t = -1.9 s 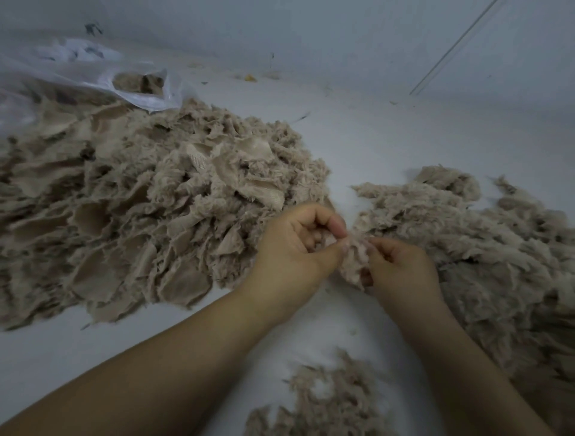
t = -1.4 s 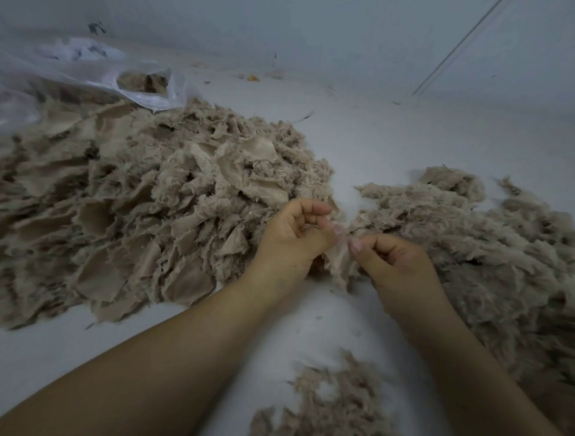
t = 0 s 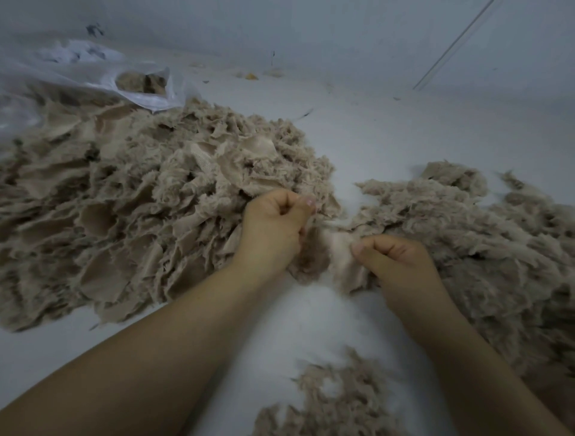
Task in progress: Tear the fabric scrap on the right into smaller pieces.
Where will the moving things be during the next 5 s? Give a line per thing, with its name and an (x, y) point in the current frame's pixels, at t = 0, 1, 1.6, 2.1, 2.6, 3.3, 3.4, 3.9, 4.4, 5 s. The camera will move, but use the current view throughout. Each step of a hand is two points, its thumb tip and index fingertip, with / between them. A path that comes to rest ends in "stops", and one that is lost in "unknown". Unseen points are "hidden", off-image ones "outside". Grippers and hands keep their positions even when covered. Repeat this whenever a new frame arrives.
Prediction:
beige frayed fabric scrap: (336, 257) (356, 249) (320, 254) hidden hidden hidden hidden hidden hidden hidden
beige frayed fabric scrap: hidden hidden hidden (363, 227) (358, 245) (361, 250) (363, 248) (368, 253) (354, 245) (309, 267)
left hand: (308, 199)/(308, 218) (360, 248)/(332, 269) (289, 214)/(294, 214) (315, 245)/(301, 239) (341, 244)/(346, 243) (340, 247)/(338, 252) (352, 242)/(336, 252) (358, 253)/(352, 256) (341, 220)/(335, 239) (293, 236)/(301, 231)
right hand: (352, 241)/(350, 265) (367, 227)/(371, 263) (367, 231)/(354, 226) (366, 239)/(353, 236) (368, 234)/(357, 240) (376, 238)/(374, 219) (374, 238)/(374, 218) (368, 218)/(365, 261) (358, 227)/(348, 255) (390, 227)/(374, 217)

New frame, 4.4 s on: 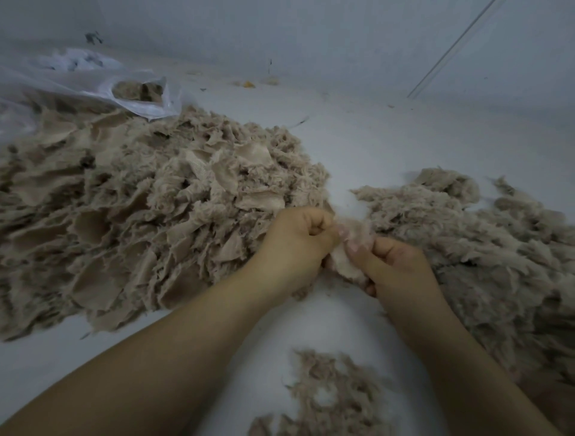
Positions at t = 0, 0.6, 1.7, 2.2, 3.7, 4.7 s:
beige frayed fabric scrap: (349, 252) (304, 274) hidden hidden hidden hidden
beige frayed fabric scrap: hidden hidden (344, 262) (344, 262) (329, 270) (353, 270)
left hand: (336, 227)/(329, 246) (288, 242)/(296, 238) (341, 254)/(344, 258) (323, 256)/(317, 255) (327, 244)/(320, 249) (346, 240)/(311, 252)
right hand: (352, 234)/(343, 262) (384, 234)/(369, 224) (372, 265)/(356, 236) (356, 245)/(340, 243) (369, 248)/(357, 241) (357, 244)/(353, 261)

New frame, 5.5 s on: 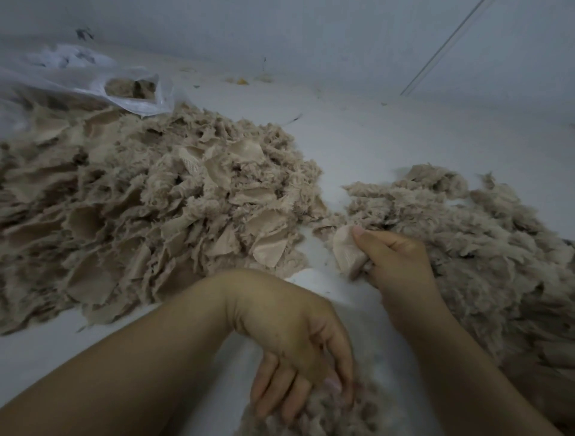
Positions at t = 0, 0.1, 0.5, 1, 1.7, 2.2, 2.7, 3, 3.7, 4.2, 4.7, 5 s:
beige frayed fabric scrap: (349, 251) (347, 250) (308, 249) hidden hidden hidden hidden hidden hidden hidden hidden hidden
beige frayed fabric scrap: hidden hidden hidden hidden (354, 259) (352, 253) (337, 243) (319, 221) (335, 234) (335, 239) (348, 228) (348, 229)
right hand: (355, 225)/(348, 260) (354, 226)/(349, 259) (383, 216)/(354, 230) (383, 218)/(352, 226) (370, 222)/(342, 238) (361, 224)/(344, 255) (367, 222)/(349, 245) (371, 224)/(354, 246) (352, 226)/(348, 251) (346, 229)/(336, 253) (356, 229)/(344, 238) (360, 226)/(351, 251)

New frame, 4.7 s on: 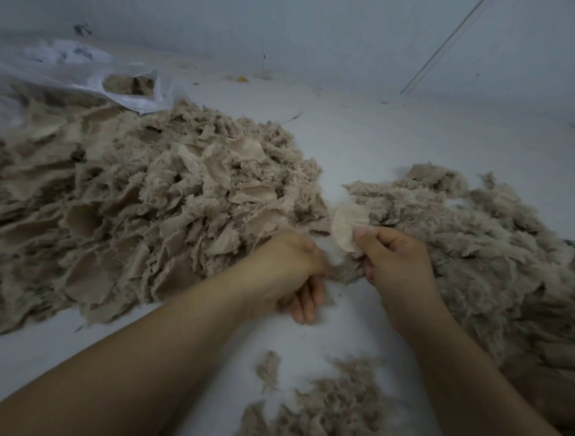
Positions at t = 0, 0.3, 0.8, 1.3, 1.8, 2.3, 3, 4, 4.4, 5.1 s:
beige frayed fabric scrap: hidden hidden hidden (347, 248) (342, 247) (339, 270) (342, 259) hidden hidden hidden
beige frayed fabric scrap: hidden hidden hidden hidden hidden hidden hidden (333, 226) (333, 226) (335, 250)
left hand: (330, 272)/(329, 285) (356, 282)/(345, 298) (285, 242)/(283, 238) (334, 233)/(326, 246) (324, 242)/(324, 262) (326, 228)/(328, 242) (337, 240)/(328, 267) (290, 259)/(297, 250) (263, 231)/(265, 225) (327, 237)/(332, 232)
right hand: (357, 229)/(345, 237) (361, 226)/(352, 250) (372, 219)/(348, 240) (359, 225)/(347, 254) (340, 235)/(341, 247) (337, 234)/(329, 258) (340, 235)/(337, 245) (356, 241)/(353, 224) (357, 244)/(354, 230) (350, 251)/(342, 224)

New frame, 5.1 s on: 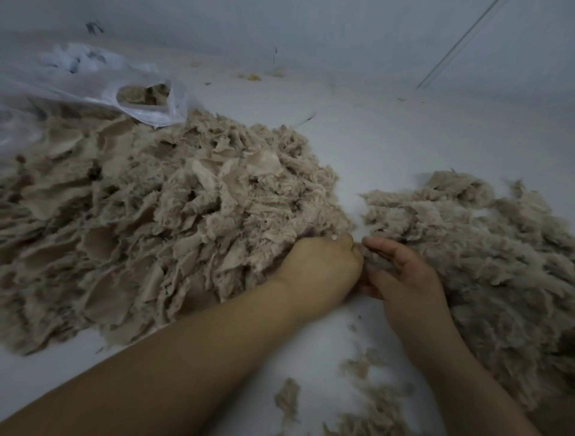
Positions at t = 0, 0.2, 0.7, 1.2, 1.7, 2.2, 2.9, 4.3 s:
beige frayed fabric scrap: (354, 270) (355, 278) (336, 270) (340, 275) (349, 276) (347, 267) (353, 257) hidden
left hand: (346, 255)/(351, 249) (336, 278)/(349, 270) (308, 254)/(313, 263) (323, 264)/(331, 267) (336, 254)/(333, 273) (336, 274)/(339, 275) (357, 263)/(342, 280) (363, 272)/(342, 287)
right hand: (369, 268)/(361, 242) (360, 273)/(344, 255) (357, 263)/(355, 272) (349, 260)/(350, 257) (336, 278)/(341, 274) (363, 254)/(348, 257) (368, 253)/(357, 269) (389, 253)/(376, 244)

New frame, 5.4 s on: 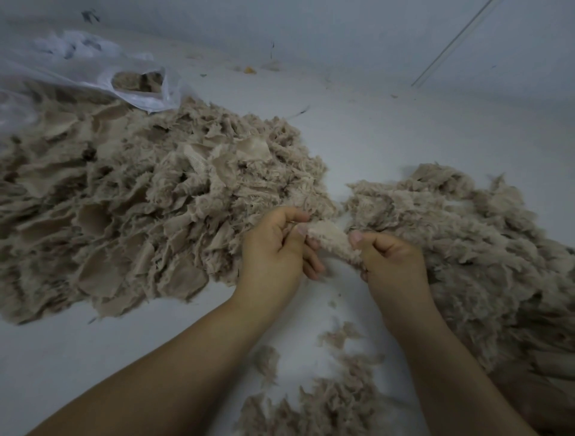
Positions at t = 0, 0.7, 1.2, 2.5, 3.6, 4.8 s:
left hand: (297, 223)/(309, 219) (346, 246)/(327, 271) (335, 258)/(332, 272) (335, 247)/(335, 241) (357, 235)/(353, 220) (343, 240)/(341, 249)
right hand: (354, 231)/(347, 249) (352, 231)/(339, 243) (344, 232)/(336, 244) (381, 227)/(367, 215) (371, 234)/(365, 237) (353, 237)/(347, 237)

